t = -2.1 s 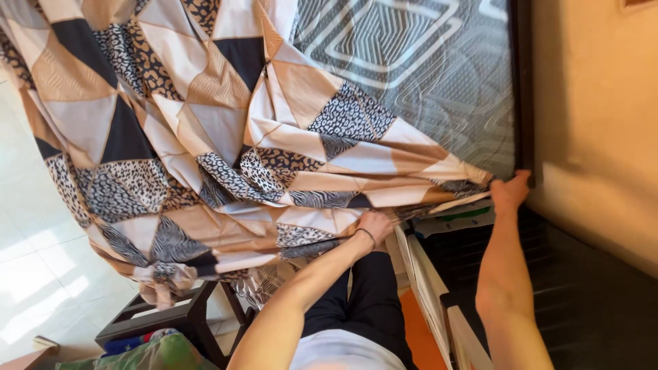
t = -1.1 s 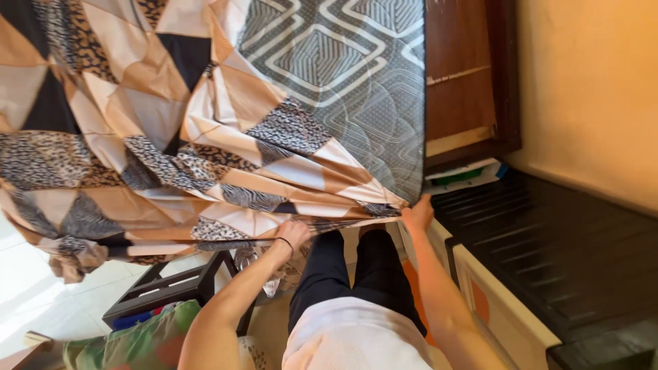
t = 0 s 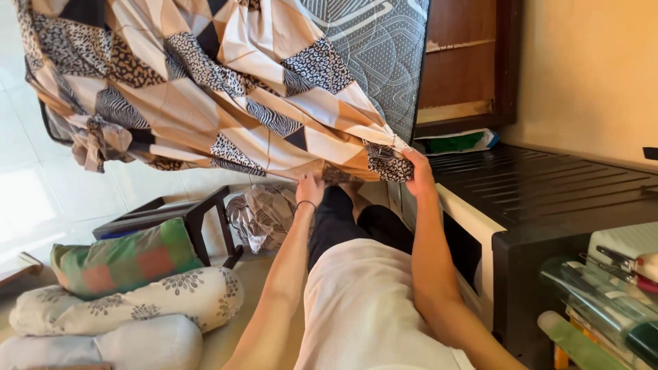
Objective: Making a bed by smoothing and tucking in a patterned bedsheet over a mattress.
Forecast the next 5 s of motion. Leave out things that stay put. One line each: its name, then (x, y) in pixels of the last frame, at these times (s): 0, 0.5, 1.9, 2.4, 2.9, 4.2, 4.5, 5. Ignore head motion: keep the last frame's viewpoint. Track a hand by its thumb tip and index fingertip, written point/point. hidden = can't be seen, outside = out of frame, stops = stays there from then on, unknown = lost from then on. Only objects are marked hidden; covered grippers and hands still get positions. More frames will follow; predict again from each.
geometric patterned bedsheet: (200, 87) (196, 92) (255, 102) (248, 100) (247, 107) (231, 84) (221, 56) (215, 49)
grey quilted mattress: (365, 46) (372, 63) (410, 58) (412, 50) (410, 45) outside outside outside
left hand: (322, 178)/(313, 175) (367, 118)/(359, 125) (309, 151)/(312, 159) (307, 148)/(309, 154) (286, 159)/(297, 158) (251, 158)/(266, 140) (246, 146)/(259, 134) (228, 137)/(237, 119)
right hand: (408, 150)/(400, 147) (384, 172)/(376, 169) (416, 151)/(413, 154) (416, 148)/(405, 144) (413, 148)/(405, 143) (410, 150)/(405, 140) (421, 136)/(415, 123) (450, 111)/(446, 94)

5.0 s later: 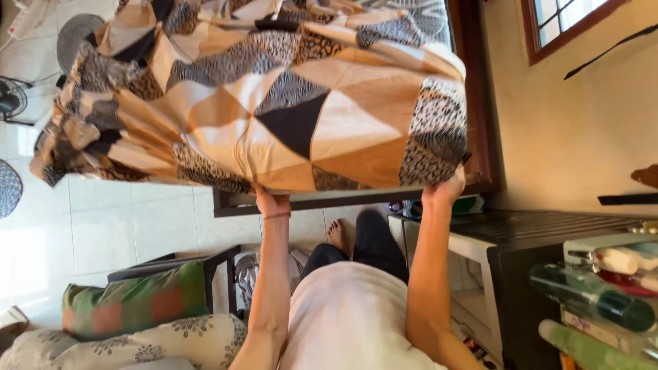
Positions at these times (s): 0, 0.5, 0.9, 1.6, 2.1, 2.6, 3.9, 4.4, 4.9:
geometric patterned bedsheet: (257, 103) (254, 100) (266, 117) (275, 135) (274, 139) (273, 136) (309, 110) (311, 110) (302, 118)
left hand: (251, 181)/(261, 167) (238, 171)/(249, 155) (247, 183)/(258, 168) (256, 184)/(267, 171) (257, 193)/(263, 185) (229, 189)/(233, 184) (341, 147)/(335, 139) (338, 147)/(333, 146) (333, 141)/(329, 141)
right hand: (457, 160)/(451, 146) (455, 149)/(452, 142) (445, 157)/(442, 147) (446, 163)/(438, 156) (449, 154)/(443, 144) (452, 125)/(449, 128) unknown

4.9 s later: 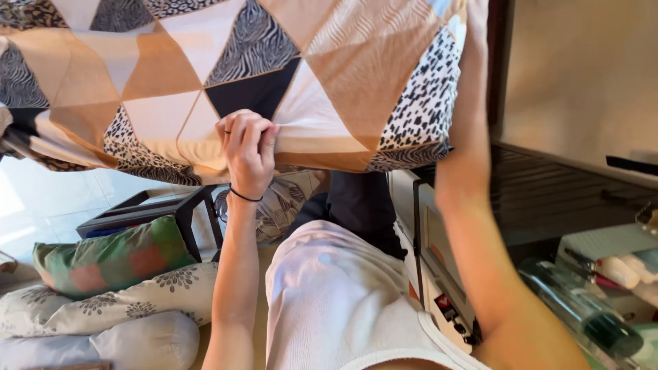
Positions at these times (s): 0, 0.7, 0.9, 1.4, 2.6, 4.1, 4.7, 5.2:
geometric patterned bedsheet: (231, 82) (217, 107) (212, 115) (218, 109) (202, 140) (226, 91) (235, 93) (239, 93)
left hand: (277, 124)/(270, 126) (263, 126)/(257, 130) (265, 129)/(256, 131) (271, 167)/(277, 165) (204, 149)/(205, 158) (169, 140)/(172, 132) (177, 149)/(185, 134) (170, 160)/(178, 155)
right hand: outside (451, 81)/(439, 93) (441, 80)/(439, 91) (417, 140)/(412, 129) (430, 153)/(443, 145) (427, 105)/(451, 80) (437, 99)/(458, 76) (438, 106)/(463, 80)

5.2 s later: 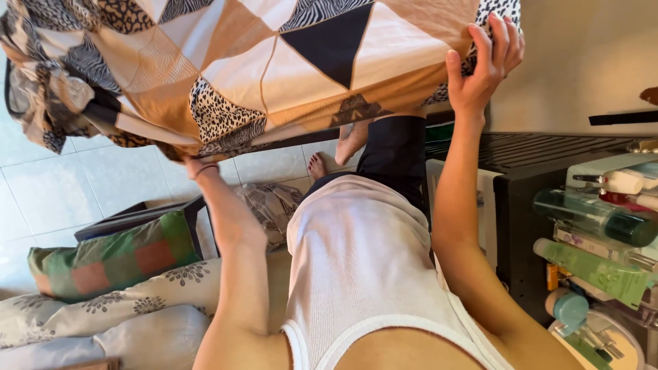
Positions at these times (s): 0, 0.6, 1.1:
grey quilted mattress: (14, 90) (19, 96) (2, 98)
left hand: (181, 150)/(188, 145) (214, 134)/(225, 130) (200, 118)/(210, 99)
right hand: (451, 51)/(471, 28) (499, 70)/(516, 59) (495, 86)/(467, 81)

